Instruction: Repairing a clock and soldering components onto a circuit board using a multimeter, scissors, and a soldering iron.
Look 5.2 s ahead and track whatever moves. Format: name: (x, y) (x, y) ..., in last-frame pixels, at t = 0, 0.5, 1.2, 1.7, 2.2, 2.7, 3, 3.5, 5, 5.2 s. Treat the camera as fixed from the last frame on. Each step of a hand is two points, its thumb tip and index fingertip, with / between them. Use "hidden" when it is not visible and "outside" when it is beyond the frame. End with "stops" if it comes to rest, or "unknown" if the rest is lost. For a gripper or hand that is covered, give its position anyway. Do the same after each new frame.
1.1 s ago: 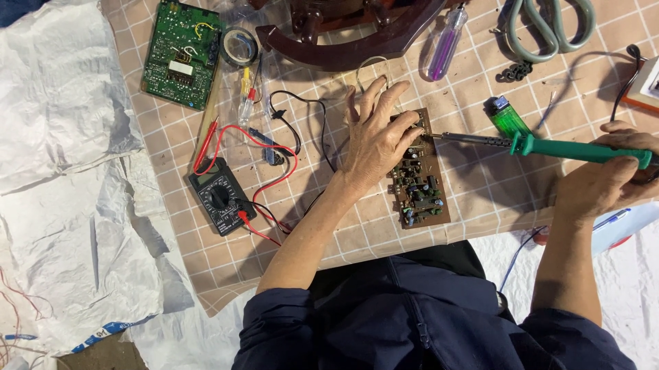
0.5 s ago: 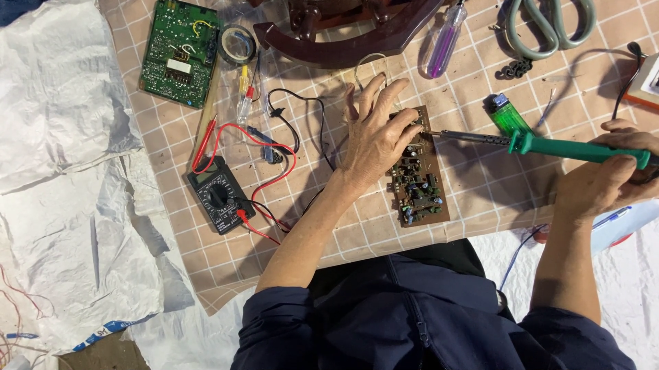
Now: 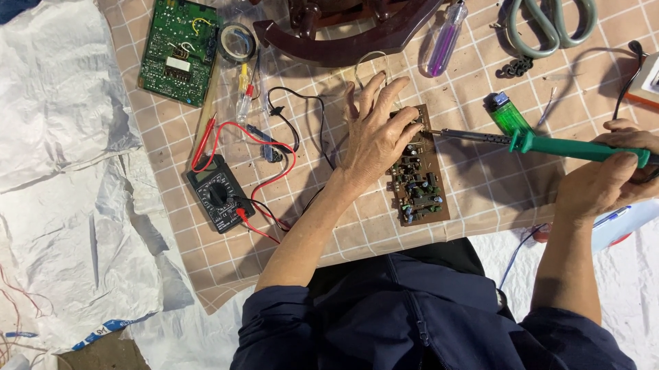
cream-colored wire: (382, 57) (382, 57) (381, 57) (381, 78) (380, 80) (379, 81) (385, 78) (389, 76) (371, 76) (373, 78)
left hand: (421, 124)/(411, 120) (420, 125)/(411, 119) (421, 125)/(411, 119) (415, 144)/(408, 135) (392, 141)/(417, 142) (388, 139)/(417, 142) (388, 138)/(421, 146) (387, 138)/(414, 145) (401, 138)/(411, 144) (394, 134)/(408, 141)
right hand: (632, 156)/(622, 156) (638, 157)/(628, 153) (622, 167)/(621, 177) (639, 149)/(631, 143) (629, 143)/(622, 141) (626, 142)/(622, 139) (633, 145)/(623, 141) (625, 143)/(621, 139) stops

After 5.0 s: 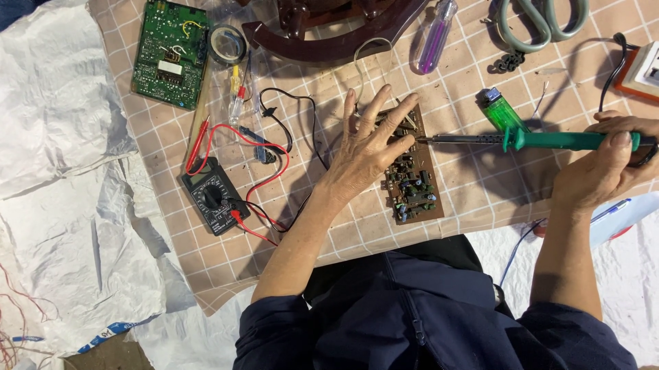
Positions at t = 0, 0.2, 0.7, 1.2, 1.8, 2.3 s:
cream-colored wire: (362, 74) (364, 76) (376, 80) (373, 81) (368, 88) (370, 93)
left hand: (395, 136)/(404, 142) (387, 132)/(401, 139) (395, 120)/(402, 128) (404, 129)/(398, 127) (387, 118)/(369, 123) (396, 116)/(380, 106)

